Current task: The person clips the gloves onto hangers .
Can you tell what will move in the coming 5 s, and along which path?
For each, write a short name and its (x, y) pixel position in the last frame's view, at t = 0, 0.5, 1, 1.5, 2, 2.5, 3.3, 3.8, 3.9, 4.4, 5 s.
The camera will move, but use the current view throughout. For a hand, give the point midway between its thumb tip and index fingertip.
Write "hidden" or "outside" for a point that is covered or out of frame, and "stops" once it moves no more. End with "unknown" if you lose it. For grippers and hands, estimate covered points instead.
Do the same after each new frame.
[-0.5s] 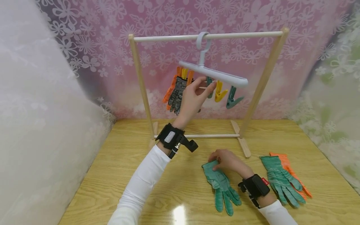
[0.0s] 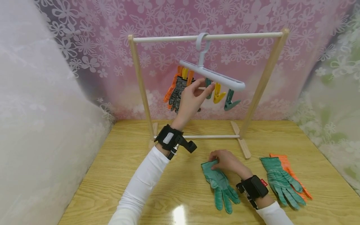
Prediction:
green knit glove: (220, 185) (218, 177) (215, 169) (214, 164) (214, 158) (212, 147) (205, 126) (205, 119) (205, 118) stops
right hand: (212, 165) (211, 157) (212, 149) (213, 143) (216, 138) (216, 132) (214, 111) (217, 103) (217, 104) (215, 101) (220, 97)

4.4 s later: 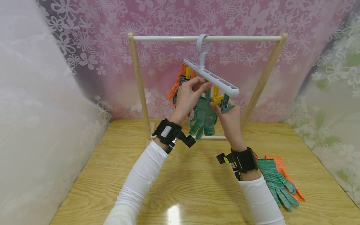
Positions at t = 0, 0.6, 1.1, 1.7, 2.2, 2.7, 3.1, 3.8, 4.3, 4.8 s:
green knit glove: (205, 116) (206, 117) (207, 117) (206, 120) (205, 119) (204, 119) (202, 124) (206, 118) stops
left hand: (212, 85) (211, 85) (211, 86) (210, 94) (205, 95) (204, 90) (217, 95) (218, 95) (217, 95) (215, 96)
right hand: (213, 101) (218, 98) (219, 98) (212, 106) (211, 112) (211, 113) (208, 122) (224, 131) (252, 142) (264, 161)

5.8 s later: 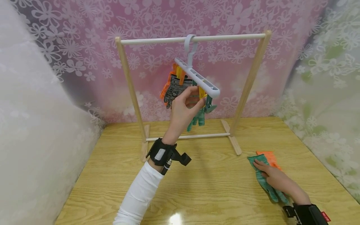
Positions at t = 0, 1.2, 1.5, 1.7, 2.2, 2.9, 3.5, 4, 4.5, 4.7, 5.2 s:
green striped knit glove: (268, 179) (243, 187) (233, 185) (227, 183) (217, 174) (215, 168) (213, 167) (214, 164) (215, 162) (216, 158) (218, 153)
orange knit glove: (273, 163) (244, 169) (235, 168) (229, 166) (220, 158) (227, 155) stops
right hand: (259, 168) (232, 179) (224, 179) (218, 177) (209, 170) (207, 151) (210, 149) (210, 147) (210, 142) (210, 139) (211, 136)

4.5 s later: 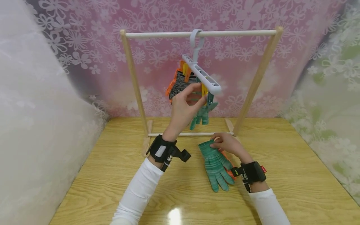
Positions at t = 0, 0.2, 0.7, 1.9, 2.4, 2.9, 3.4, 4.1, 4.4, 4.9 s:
green striped knit glove: (215, 164) (215, 161) (216, 156) (208, 134) (205, 129) (204, 127) (203, 126) (205, 125) stops
right hand: (212, 143) (212, 140) (214, 136) (215, 117) (215, 112) (216, 111) (214, 110) (219, 105) stops

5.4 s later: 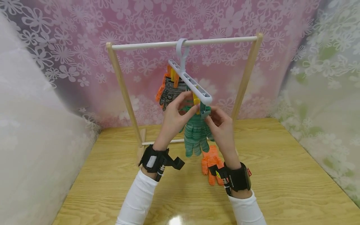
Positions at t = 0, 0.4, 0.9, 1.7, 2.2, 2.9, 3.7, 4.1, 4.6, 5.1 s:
green striped knit glove: (196, 131) (195, 131) (192, 132) (192, 134) (193, 139) (194, 138) (195, 126) stops
left hand: (199, 100) (196, 101) (187, 99) (204, 110) (208, 111) (208, 111) (207, 112) (207, 113) stops
right hand: (207, 112) (204, 115) (202, 116) (203, 118) (202, 119) (207, 129) (211, 138) (212, 143) (212, 149) (212, 150)

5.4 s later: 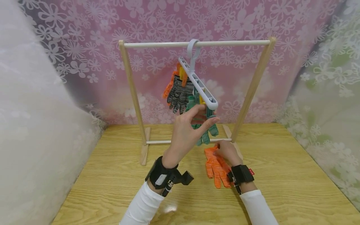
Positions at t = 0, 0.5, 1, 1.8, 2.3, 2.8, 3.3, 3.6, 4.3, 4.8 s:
orange knit glove: (218, 167) (218, 166) (219, 164) (222, 158) (223, 153) (221, 150) (219, 148) (219, 146) (221, 145) (223, 145)
left hand: (216, 116) (216, 116) (217, 116) (218, 116) (218, 116) (218, 116) (220, 116) (223, 115) (224, 112) (224, 110)
right hand: (217, 151) (215, 148) (215, 145) (220, 146) (222, 139) (222, 134) (221, 131) (222, 129) (225, 128) (227, 126)

